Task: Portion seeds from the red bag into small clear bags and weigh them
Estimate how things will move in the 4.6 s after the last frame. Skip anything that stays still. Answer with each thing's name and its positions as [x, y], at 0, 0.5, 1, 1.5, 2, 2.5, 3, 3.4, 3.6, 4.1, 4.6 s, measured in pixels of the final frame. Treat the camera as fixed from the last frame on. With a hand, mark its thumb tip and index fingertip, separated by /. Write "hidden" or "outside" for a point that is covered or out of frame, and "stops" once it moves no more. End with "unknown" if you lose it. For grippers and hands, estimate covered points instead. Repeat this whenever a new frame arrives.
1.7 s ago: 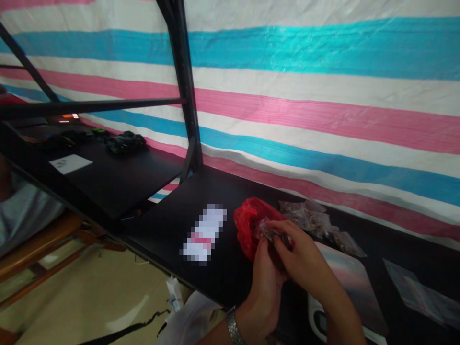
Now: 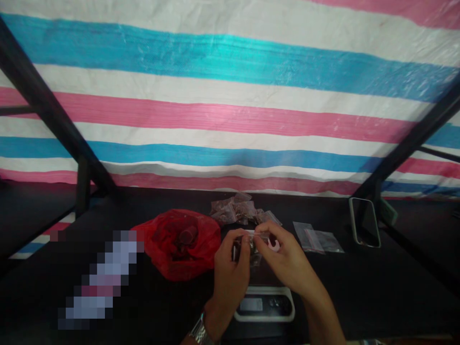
small clear bag of seeds: [253, 250] [252, 254] [246, 250] [257, 260] [258, 255] [258, 255] [258, 255] [258, 255] [258, 256] [237, 253] [234, 241]
left hand: [245, 235]/[250, 237] [245, 240]/[252, 243] [237, 238]/[245, 240] [213, 232]/[230, 234] [202, 239]/[220, 244] [205, 241]/[224, 251] [206, 242]/[224, 253] [203, 242]/[221, 252] [206, 242]/[224, 254] [230, 236]/[230, 241] [220, 235]/[222, 234]
right hand: [254, 235]/[253, 241] [252, 237]/[251, 243] [252, 236]/[249, 241] [260, 237]/[255, 239] [287, 217]/[280, 214] [275, 226]/[267, 227] [272, 229]/[264, 230] [268, 229]/[262, 231] [264, 234]/[260, 238] [235, 235]/[235, 229] [239, 226]/[244, 222]

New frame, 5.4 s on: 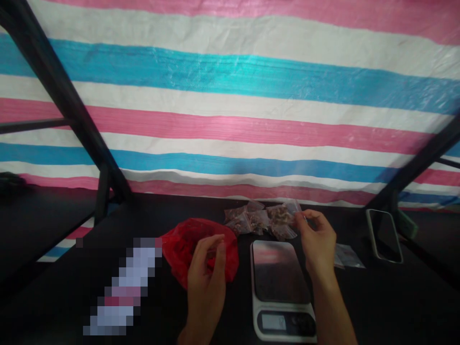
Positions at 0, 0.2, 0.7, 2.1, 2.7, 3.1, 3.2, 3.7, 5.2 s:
small clear bag of seeds: [282, 213] [281, 227] [284, 230] stops
small clear zip bag: [323, 247] [322, 247] [321, 245] [225, 272] [212, 284] [180, 292] [175, 287] [184, 282] [174, 275]
red plastic bag: [195, 249] [195, 249] [195, 249] [195, 249] [195, 249] [195, 249] [195, 249] [195, 249] [205, 265]
small clear scoop cup: [205, 245] [205, 245] [205, 245] [205, 245] [205, 245] [202, 248] [199, 249] [210, 244] [226, 245]
left hand: [223, 242]/[223, 239] [219, 243]/[221, 242] [216, 246]/[220, 245] [229, 271]/[228, 245] [227, 273]/[225, 260] [195, 274]/[193, 269] [187, 270]/[185, 266] [194, 255]/[196, 256] [187, 247]/[183, 249]
right hand: [296, 210]/[301, 215] [289, 215]/[289, 217] [327, 246]/[325, 244] [230, 264]/[227, 257] [224, 245]/[226, 249] [207, 246]/[203, 248] [204, 248]/[201, 250] [209, 246]/[203, 244] [223, 249]/[221, 245]

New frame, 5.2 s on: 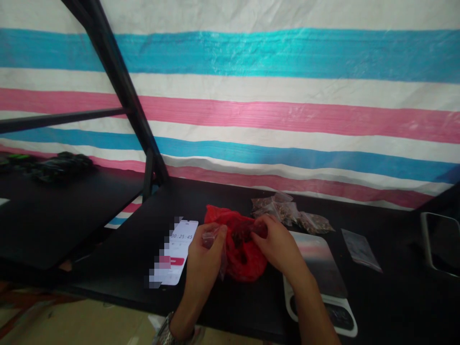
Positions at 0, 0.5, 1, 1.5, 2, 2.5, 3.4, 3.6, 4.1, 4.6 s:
small clear zip bag: [216, 247] [218, 245] [219, 256] [216, 247] [217, 248] [215, 250] [233, 242] [233, 241] [223, 242] [253, 277]
red plastic bag: [239, 244] [237, 244] [240, 251] [237, 246] [240, 246] [237, 245] [232, 237] [232, 237] [232, 237] [238, 240]
small clear scoop cup: [257, 230] [250, 234] [254, 233] [250, 237] [252, 238] [251, 237] [243, 224] [236, 228] [243, 218] [249, 236]
left hand: [226, 225]/[220, 228] [224, 221]/[222, 224] [232, 231]/[227, 236] [224, 222]/[219, 228] [223, 223]/[219, 228] [223, 224]/[219, 229] [239, 234]/[236, 228] [239, 236]/[237, 226] [234, 235]/[230, 234] [248, 283]/[252, 265]
right hand: [255, 233]/[252, 229] [251, 239]/[245, 234] [255, 237]/[251, 233] [250, 241]/[245, 236] [252, 244]/[246, 238] [247, 242]/[244, 238] [248, 228]/[249, 221] [245, 237]/[239, 226] [244, 228]/[243, 214] [255, 243]/[244, 230]

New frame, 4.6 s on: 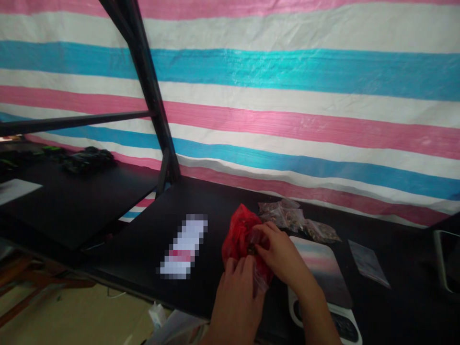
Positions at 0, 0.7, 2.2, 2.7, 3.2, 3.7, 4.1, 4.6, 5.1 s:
small clear zip bag: [257, 278] [248, 269] [237, 254] [242, 242] [244, 246] [227, 244] [228, 250] [229, 247] [221, 245]
red plastic bag: [244, 241] [247, 236] [248, 232] [252, 233] [252, 233] [252, 233] [253, 241] [253, 245] [256, 259]
small clear scoop cup: [256, 238] [258, 244] [249, 240] [259, 226] [250, 232] [254, 240] [256, 256] [252, 252] [270, 279]
left hand: [252, 283]/[257, 266] [238, 272]/[252, 262] [238, 252]/[243, 247] [255, 237]/[250, 232] [253, 241]/[252, 231] [238, 236]/[233, 236] [234, 247]/[229, 244] [236, 244]/[230, 239] [225, 240]/[223, 238]
right hand: [261, 245]/[250, 231] [258, 251]/[250, 239] [254, 242]/[247, 233] [264, 229]/[260, 221] [258, 241]/[250, 225] [257, 250]/[248, 234] [259, 266]/[247, 252] [260, 266]/[241, 252] [284, 292]/[263, 282]

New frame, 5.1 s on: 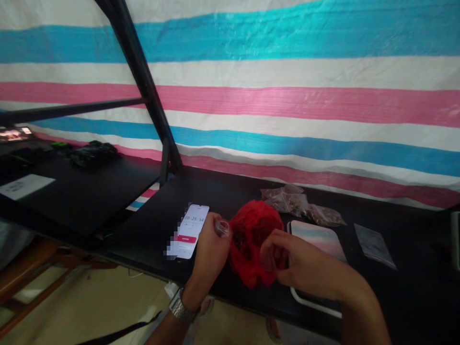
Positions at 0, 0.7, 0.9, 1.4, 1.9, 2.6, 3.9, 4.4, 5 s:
small clear zip bag: [222, 229] [220, 233] [216, 230] [212, 225] [230, 247] [218, 234] [223, 237] [247, 244] [250, 236]
small clear scoop cup: [270, 260] [248, 232] [248, 232] [246, 234] [249, 233] [253, 234] [250, 234] [266, 244] [256, 225]
left hand: [227, 225]/[224, 222] [225, 231]/[222, 228] [226, 226]/[220, 226] [224, 221]/[218, 221] [233, 246]/[231, 238] [226, 233]/[220, 224] [231, 219]/[228, 218] [254, 232]/[247, 225] [253, 229]/[256, 221]
right hand: [284, 271]/[263, 263] [252, 239]/[242, 229] [251, 240]/[241, 231] [249, 245]/[241, 236] [253, 243]/[244, 234] [249, 238]/[244, 232] [256, 237]/[250, 231] [263, 254]/[255, 249] [263, 228]/[258, 221]

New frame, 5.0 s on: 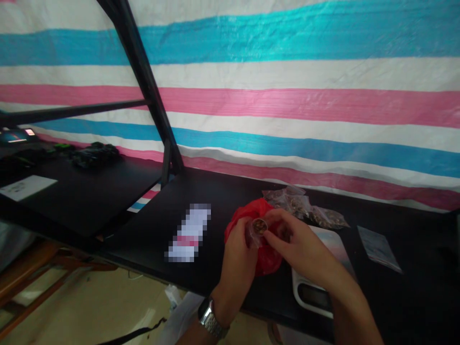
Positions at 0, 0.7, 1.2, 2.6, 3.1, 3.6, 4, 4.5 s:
small clear zip bag: [252, 238] [251, 233] [275, 288] [218, 238] [218, 236] [215, 235] [214, 232] [225, 237]
red plastic bag: [255, 236] [255, 236] [254, 233] [246, 227] [252, 229] [252, 231] [251, 231] [257, 233]
small clear scoop cup: [259, 227] [255, 219] [273, 239] [252, 227] [246, 223] [249, 226] [246, 228] [262, 218]
left hand: [255, 231]/[258, 223] [256, 228]/[255, 220] [273, 273]/[274, 265] [230, 230]/[225, 232] [230, 231]/[224, 232] [229, 231]/[221, 228] [228, 229]/[219, 227] [231, 237]/[232, 234]
right hand: [265, 230]/[261, 223] [266, 226]/[256, 210] [284, 249]/[267, 240] [251, 231]/[250, 221] [246, 229]/[244, 221] [246, 231]/[244, 225] [251, 230]/[246, 224] [259, 220]/[259, 214]

